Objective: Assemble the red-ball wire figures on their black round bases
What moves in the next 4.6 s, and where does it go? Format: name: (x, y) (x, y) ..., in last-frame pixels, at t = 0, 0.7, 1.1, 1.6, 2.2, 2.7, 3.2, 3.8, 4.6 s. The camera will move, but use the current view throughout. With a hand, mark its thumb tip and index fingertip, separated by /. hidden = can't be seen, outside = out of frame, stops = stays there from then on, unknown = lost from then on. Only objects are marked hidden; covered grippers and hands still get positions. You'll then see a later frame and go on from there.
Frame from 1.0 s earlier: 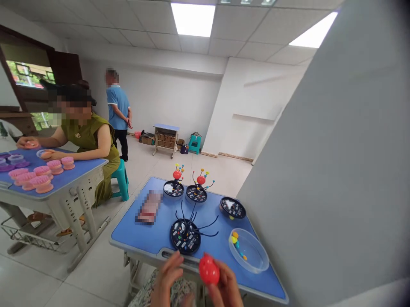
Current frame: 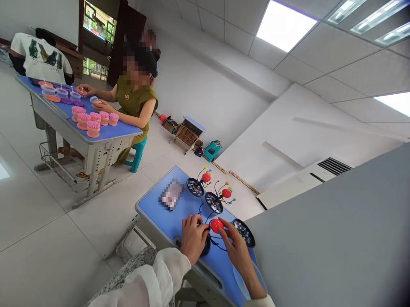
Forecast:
black round base with wire arms: (204, 244) (203, 244) (202, 243) (201, 243) (198, 239) (196, 235) (194, 232) (199, 234) (194, 231)
small orange bead: (244, 281) (244, 281) (244, 281) (244, 281) (244, 281) (244, 281) (235, 264) (225, 243) (218, 237)
left hand: (205, 227)/(210, 226) (206, 226)/(210, 228) (207, 227)/(210, 228) (206, 226)/(208, 228) (205, 224)/(205, 225) (206, 231)/(199, 227) (204, 231)/(198, 232) (213, 241)/(216, 233) (209, 234)/(214, 237)
right hand: (219, 226)/(217, 217) (217, 228)/(210, 219) (215, 227)/(208, 219) (211, 227)/(209, 224) (219, 229)/(217, 214) (266, 273)/(253, 265) (254, 276)/(250, 276) (238, 249)/(227, 242) (230, 239)/(219, 232)

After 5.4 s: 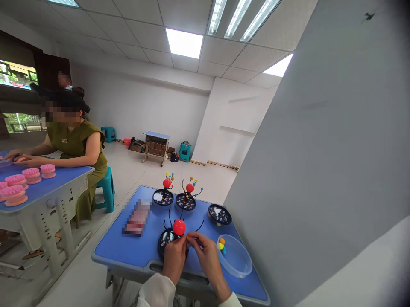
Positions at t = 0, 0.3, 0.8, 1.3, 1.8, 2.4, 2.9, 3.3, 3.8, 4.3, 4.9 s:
light blue bead: (224, 252) (224, 252) (224, 252) (224, 252) hidden hidden hidden (188, 249) (186, 247) (187, 250) (184, 246)
left hand: (183, 238)/(190, 241) (186, 236)/(191, 240) (185, 237)/(191, 242) (185, 236)/(191, 240) (187, 241)/(190, 231) (166, 222)/(162, 218) (165, 238)/(169, 236) (176, 249)/(179, 251) (180, 251)/(184, 255) stops
right hand: (189, 235)/(185, 235) (193, 234)/(188, 230) (191, 233)/(186, 230) (189, 233)/(184, 231) (224, 234)/(220, 234) (222, 244)/(220, 238) (219, 242)/(216, 238) (190, 251)/(189, 245) (189, 245)/(185, 242) (189, 249)/(186, 242) (185, 246)/(184, 240)

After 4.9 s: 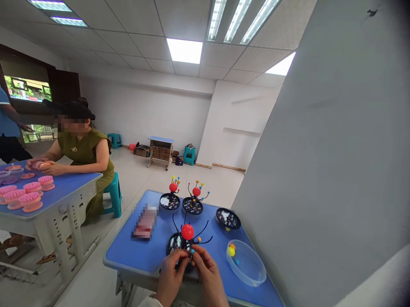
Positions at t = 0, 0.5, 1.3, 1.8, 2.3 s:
right hand: (194, 252)/(192, 246) (193, 252)/(189, 249) (188, 252)/(183, 254) (185, 252)/(181, 256) (187, 257)/(183, 242)

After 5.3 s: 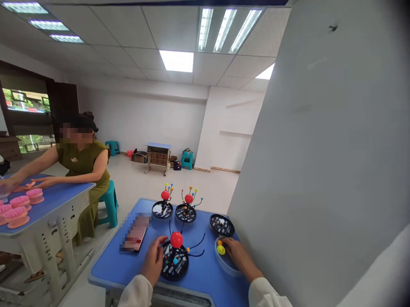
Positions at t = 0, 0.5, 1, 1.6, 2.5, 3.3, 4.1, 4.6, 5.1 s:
black round base with wire arms: (174, 262) (174, 265) (176, 259) (176, 258) (174, 257) (171, 255) (170, 255) (172, 255) (174, 252)
small orange bead: (188, 250) (188, 250) (190, 247) (189, 245) (190, 241) stops
light blue bead: (176, 261) (176, 261) (181, 259) (186, 256) (192, 247) stops
left hand: (165, 243)/(167, 240) (174, 240)/(177, 236) (178, 243)/(182, 245) (175, 254)/(176, 244) (168, 242)/(171, 245) (173, 249)/(176, 257) (173, 247)/(177, 257) (173, 248)/(177, 260) (173, 248)/(177, 255)

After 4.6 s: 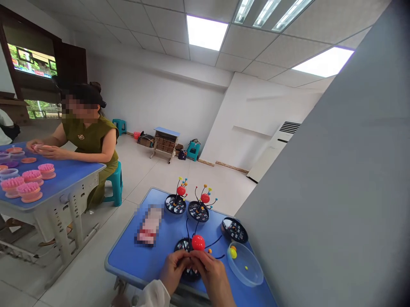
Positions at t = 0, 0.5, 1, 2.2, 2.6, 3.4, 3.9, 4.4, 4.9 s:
black round base with wire arms: (189, 259) (190, 256) (193, 263) (194, 268) stops
small red bead: (191, 257) (191, 255) (191, 253) (200, 264) stops
tiny yellow bead: (246, 268) (246, 268) hidden (227, 281) hidden hidden hidden (185, 249) (192, 236)
left hand: (191, 253)/(193, 265) (191, 254)/(193, 259) (185, 250)/(187, 250) (188, 251)/(189, 251) (189, 247)/(191, 249) (189, 246)/(193, 250) (189, 246)/(193, 251) (189, 247)/(193, 253) (189, 245)/(193, 248)
right hand: (190, 254)/(184, 253) (190, 253)/(187, 253) (260, 268)/(251, 267) (228, 280)/(222, 281) unknown

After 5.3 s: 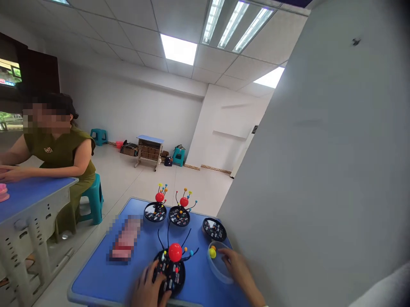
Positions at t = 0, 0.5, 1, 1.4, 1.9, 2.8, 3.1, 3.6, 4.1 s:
large red ball: (175, 252) (169, 243) (168, 240) stops
black round base with wire arms: (169, 275) (165, 265) (162, 259) stops
small orange bead: (186, 249) (182, 252) (178, 251) stops
light blue bead: (192, 252) (183, 258) (179, 257) stops
small red bead: (177, 269) (162, 255) (157, 250) hidden hidden hidden hidden hidden hidden
medium yellow-orange ball: (213, 248) (214, 249) (214, 250) (186, 288) (186, 282) (179, 281) stops
left hand: (163, 282)/(165, 275) (150, 284)/(154, 270) (156, 285)/(163, 282) (170, 280)/(180, 265) (172, 288)/(176, 291) (172, 284)/(176, 293) stops

